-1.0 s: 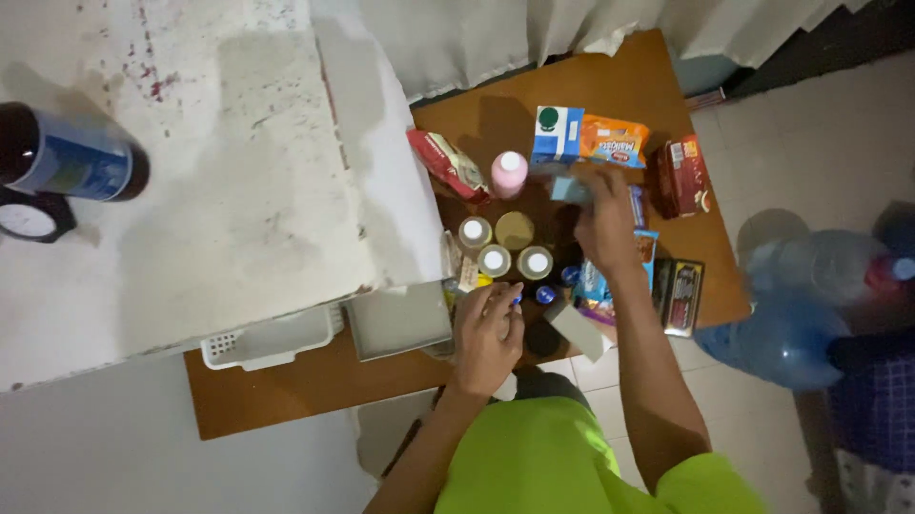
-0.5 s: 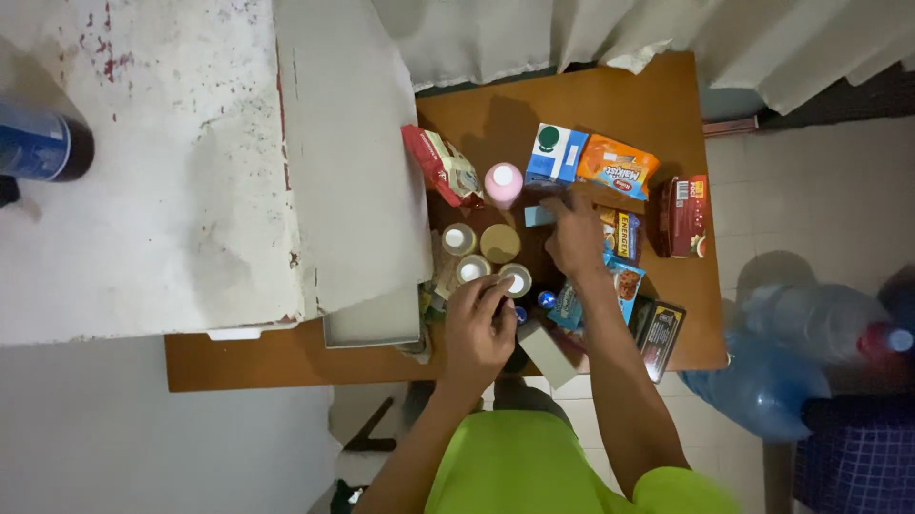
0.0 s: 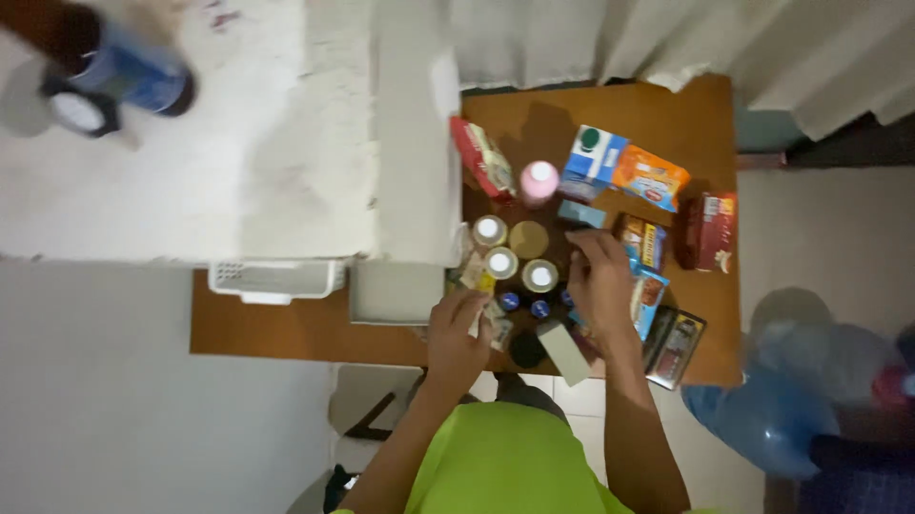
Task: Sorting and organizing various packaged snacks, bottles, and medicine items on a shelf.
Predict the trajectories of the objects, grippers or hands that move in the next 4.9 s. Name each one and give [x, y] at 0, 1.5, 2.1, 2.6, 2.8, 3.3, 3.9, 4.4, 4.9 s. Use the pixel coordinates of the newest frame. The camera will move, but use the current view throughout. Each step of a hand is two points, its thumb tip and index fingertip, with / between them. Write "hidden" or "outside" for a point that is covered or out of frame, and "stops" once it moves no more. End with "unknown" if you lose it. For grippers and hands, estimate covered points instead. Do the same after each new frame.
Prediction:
green and yellow box: hidden [358, 237] [361, 291] [513, 340] [670, 354] [782, 317] [743, 314] [725, 312] [725, 312]
grey rectangular tray: [396, 293] [394, 297] [379, 256] [394, 271] [394, 271] [394, 271] [394, 271] [394, 271] [385, 269]
left hand: [483, 317]/[486, 296] [369, 370]/[377, 362] [362, 311]/[368, 303] [420, 338]/[427, 323] [484, 357]/[498, 342] [615, 354]/[633, 339] [618, 343]/[632, 328] [476, 330]/[486, 316] [369, 322]/[369, 316]
right hand: [577, 254]/[570, 237] [319, 265]/[355, 233] [317, 328]/[359, 291] [472, 377]/[546, 360] [629, 372]/[726, 392] [761, 332]/[839, 333] [719, 321]/[794, 320] [637, 343]/[648, 334] [347, 328]/[351, 312]

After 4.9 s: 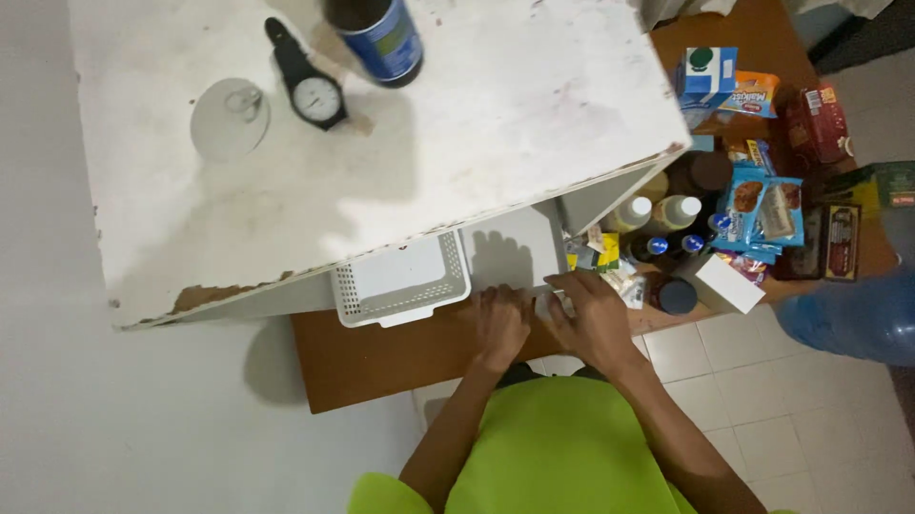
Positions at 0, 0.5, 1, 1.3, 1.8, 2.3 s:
grey rectangular tray: [515, 251] [517, 263] [516, 284] [516, 289] [518, 289] [515, 241]
orange and brown snack box: [493, 216] [493, 216] [493, 216] [493, 233] [489, 256] [539, 287]
left hand: [526, 304]/[522, 299] [525, 337]/[532, 331] [520, 384]/[531, 371] [525, 390]/[531, 376] [523, 392]/[533, 378] [518, 329]/[529, 313]
right hand: [552, 298]/[550, 281] [539, 269]/[541, 247] [532, 250]/[545, 206] [530, 249]/[545, 202] [529, 256]/[543, 239] [551, 291]/[582, 271]

